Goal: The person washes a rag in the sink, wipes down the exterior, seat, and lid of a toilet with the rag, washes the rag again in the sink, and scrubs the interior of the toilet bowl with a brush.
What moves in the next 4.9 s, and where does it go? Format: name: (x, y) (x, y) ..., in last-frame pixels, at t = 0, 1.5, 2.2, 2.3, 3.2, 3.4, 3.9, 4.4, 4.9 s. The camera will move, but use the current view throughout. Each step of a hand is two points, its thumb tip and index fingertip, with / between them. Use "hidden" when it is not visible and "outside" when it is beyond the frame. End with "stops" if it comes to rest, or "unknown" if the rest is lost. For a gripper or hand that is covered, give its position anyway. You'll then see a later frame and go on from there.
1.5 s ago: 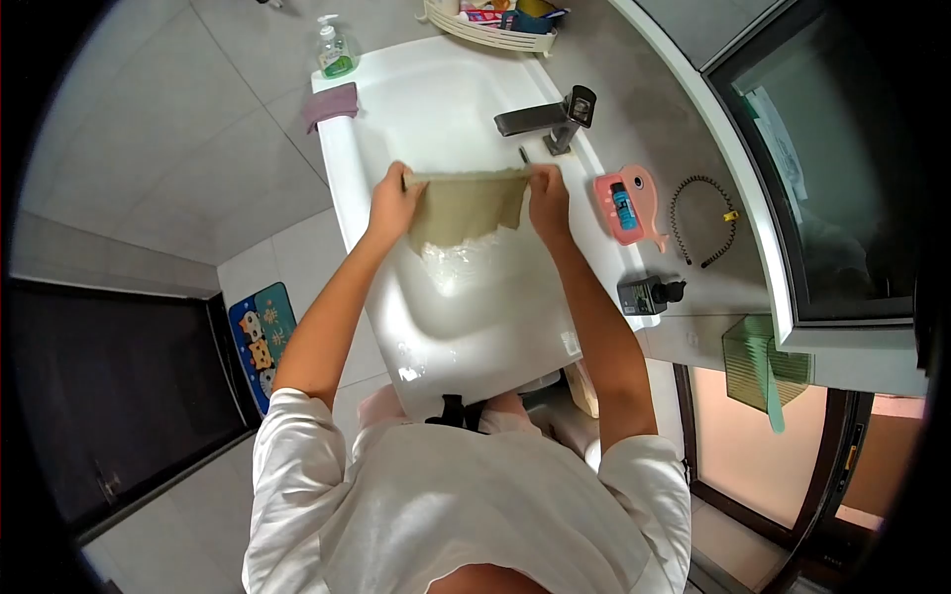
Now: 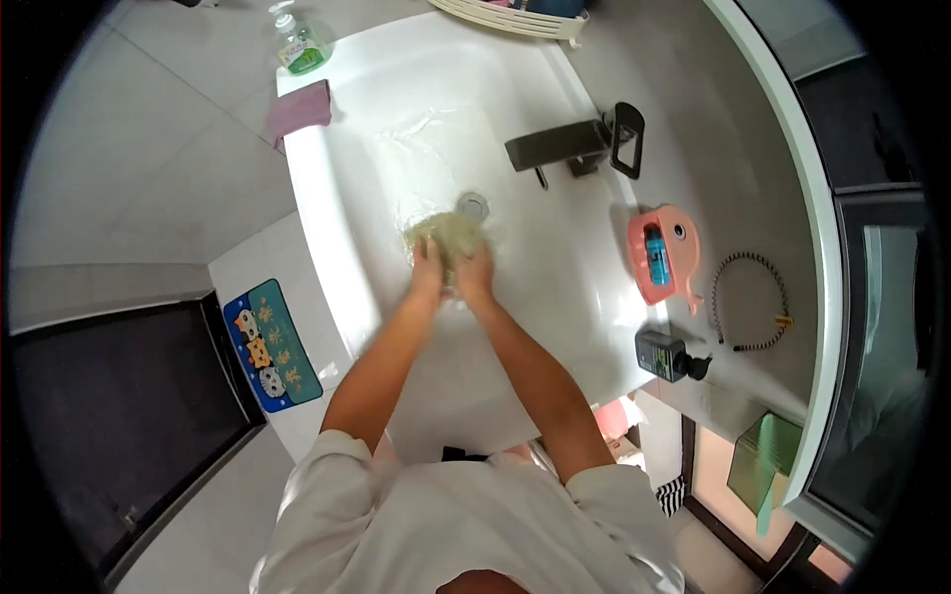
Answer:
olive green rag: (447, 241) (470, 253) (451, 278) (448, 282) (436, 267) (478, 269) (498, 194) (419, 116) (403, 249)
left hand: (438, 240)/(434, 243) (440, 237)/(440, 235) (409, 236)/(423, 242) (449, 228)/(468, 235) (436, 240)/(459, 237) (450, 243)/(451, 246) (404, 235)/(404, 223) (367, 227)/(382, 221) (357, 260)/(380, 260)
right hand: (453, 252)/(469, 236) (494, 213)/(503, 216) (404, 251)/(416, 252) (455, 223)/(460, 231) (447, 234)/(447, 244) (511, 238)/(518, 219) (462, 201)/(492, 191) (378, 127)/(391, 111) (373, 293)/(366, 270)

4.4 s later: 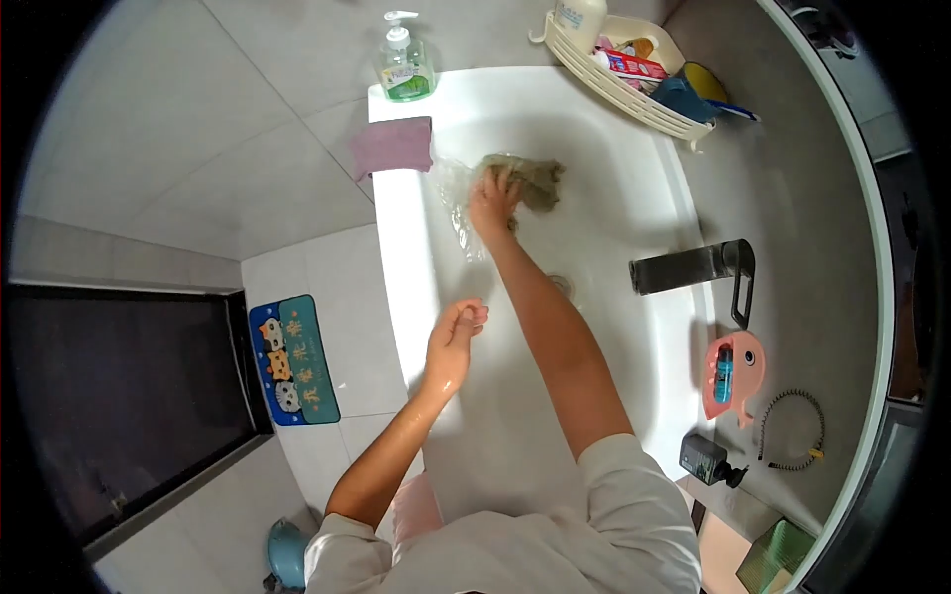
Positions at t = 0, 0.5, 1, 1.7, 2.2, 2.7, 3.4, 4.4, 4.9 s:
olive green rag: (520, 183) (493, 333) (610, 413) (569, 255) (542, 314) (529, 378) (529, 378) (533, 213) (549, 324)
left hand: (467, 310)/(481, 304) (457, 351)/(479, 352) (516, 382)/(530, 389) (483, 359)/(499, 367) (487, 355)/(502, 363) (516, 358)/(526, 367) (514, 352)/(521, 361) (495, 323)/(497, 310) (503, 357)/(501, 346)
right hand: (474, 184)/(489, 167) (453, 373)/(445, 345) (586, 449)/(583, 438) (539, 268)/(549, 251) (548, 360)/(547, 339) (538, 359)/(541, 361) (558, 290)/(561, 291) (524, 217)/(521, 188) (520, 351)/(542, 324)

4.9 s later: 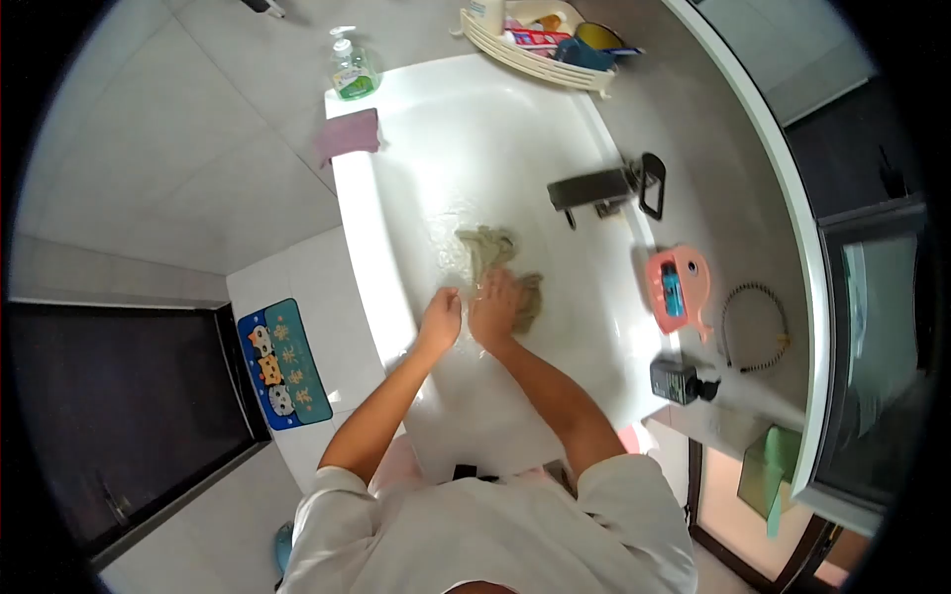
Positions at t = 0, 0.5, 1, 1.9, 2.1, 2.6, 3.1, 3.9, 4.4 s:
olive green rag: (496, 267) (477, 296) (485, 275) (502, 293) (493, 285) (487, 297) (509, 283) (507, 325) (511, 299)
left hand: (456, 299)/(455, 291) (465, 311)/(461, 299) (459, 309)/(450, 293) (489, 264)/(495, 272) (457, 284)/(447, 279) (481, 269)/(495, 273) (462, 290)/(466, 300) (531, 327)/(533, 321) (518, 315)/(504, 292)
right hand: (476, 298)/(491, 269) (496, 279)/(500, 266) (500, 246)/(511, 239) (528, 259)/(530, 267) (519, 276)/(533, 268) (505, 253)/(505, 263) (487, 291)/(494, 267) (505, 287)/(487, 281) (515, 262)/(506, 257)

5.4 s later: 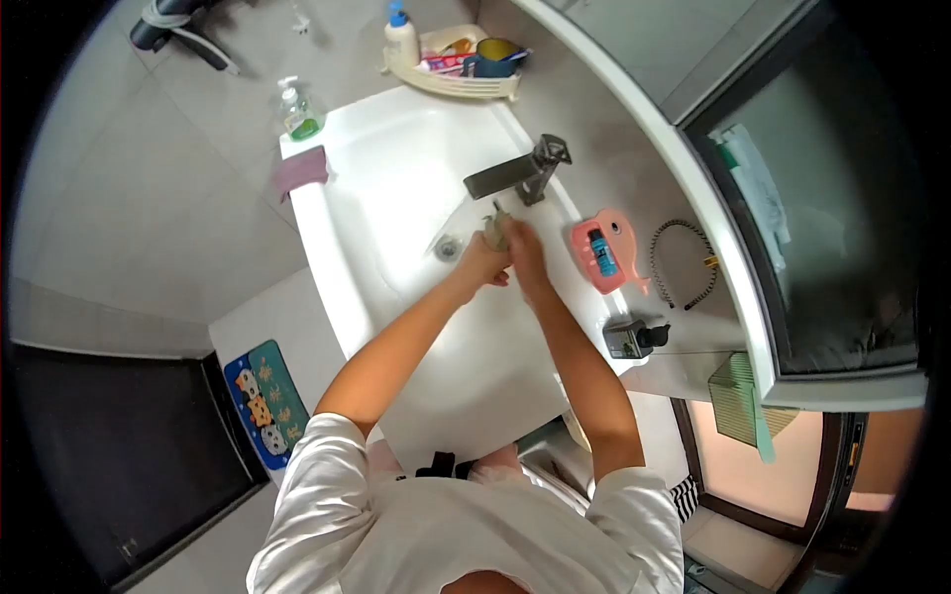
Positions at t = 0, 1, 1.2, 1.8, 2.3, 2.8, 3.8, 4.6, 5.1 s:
olive green rag: (496, 232) (446, 232) (438, 222) (444, 234) (444, 219) (448, 226) (456, 227) (491, 282) (466, 292)
left hand: (523, 257)/(506, 241) (439, 206)/(434, 213) (443, 228)/(431, 222) (432, 229)/(442, 221) (439, 215)/(457, 214) (430, 217)/(434, 237) (432, 220)/(444, 226) (483, 259)/(505, 268) (476, 310)/(470, 313)
right hand: (511, 214)/(502, 220) (452, 204)/(447, 202) (455, 237)/(460, 229) (429, 217)/(442, 211) (431, 218)/(441, 212) (456, 198)/(451, 202) (479, 197)/(458, 199) (497, 233)/(497, 234) (458, 243)/(458, 259)

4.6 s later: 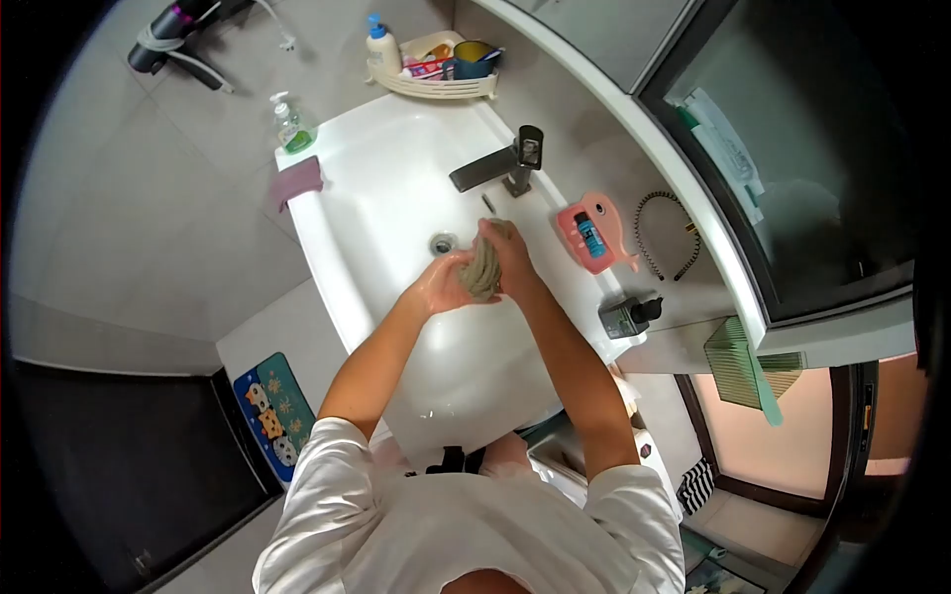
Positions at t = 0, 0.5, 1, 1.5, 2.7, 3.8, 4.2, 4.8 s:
olive green rag: (481, 267) (459, 281) (452, 289) hidden outside (333, 585) (338, 583) outside
left hand: (471, 246)/(494, 253) (470, 297)/(464, 301) (459, 308)/(452, 313) (452, 321)/(442, 325) outside (353, 591)/(359, 584) (361, 575)/(359, 569) (375, 579)/(371, 572)
right hand: (482, 220)/(483, 222) (448, 235)/(449, 250) (445, 256)/(444, 263) (462, 270)/(461, 284) outside outside outside outside

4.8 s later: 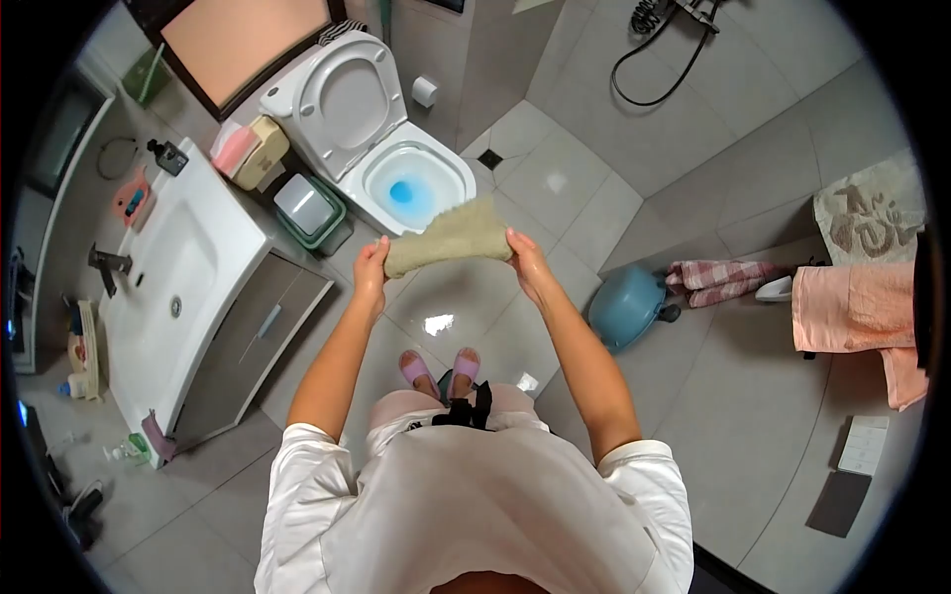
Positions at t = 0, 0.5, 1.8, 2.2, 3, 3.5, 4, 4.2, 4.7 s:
olive green rag: (450, 239) (447, 253) (445, 254) (404, 231) (268, 161) (272, 76) (275, 81) (272, 79) (267, 68)
left hand: (387, 238)/(389, 248) (387, 241)/(384, 229) (438, 225)/(430, 221) (407, 243)/(415, 214) (259, 158)/(263, 152) (261, 105)/(250, 98) (293, 96)/(283, 81) (291, 95)/(281, 81) (292, 87)/(294, 78)
right hand: (507, 230)/(496, 236) (504, 235)/(502, 226) (447, 214)/(448, 214) (417, 193)/(416, 199) (289, 145)/(290, 143) (287, 62)/(290, 53) (301, 85)/(286, 78) (299, 81)/(285, 74) (315, 64)/(312, 57)

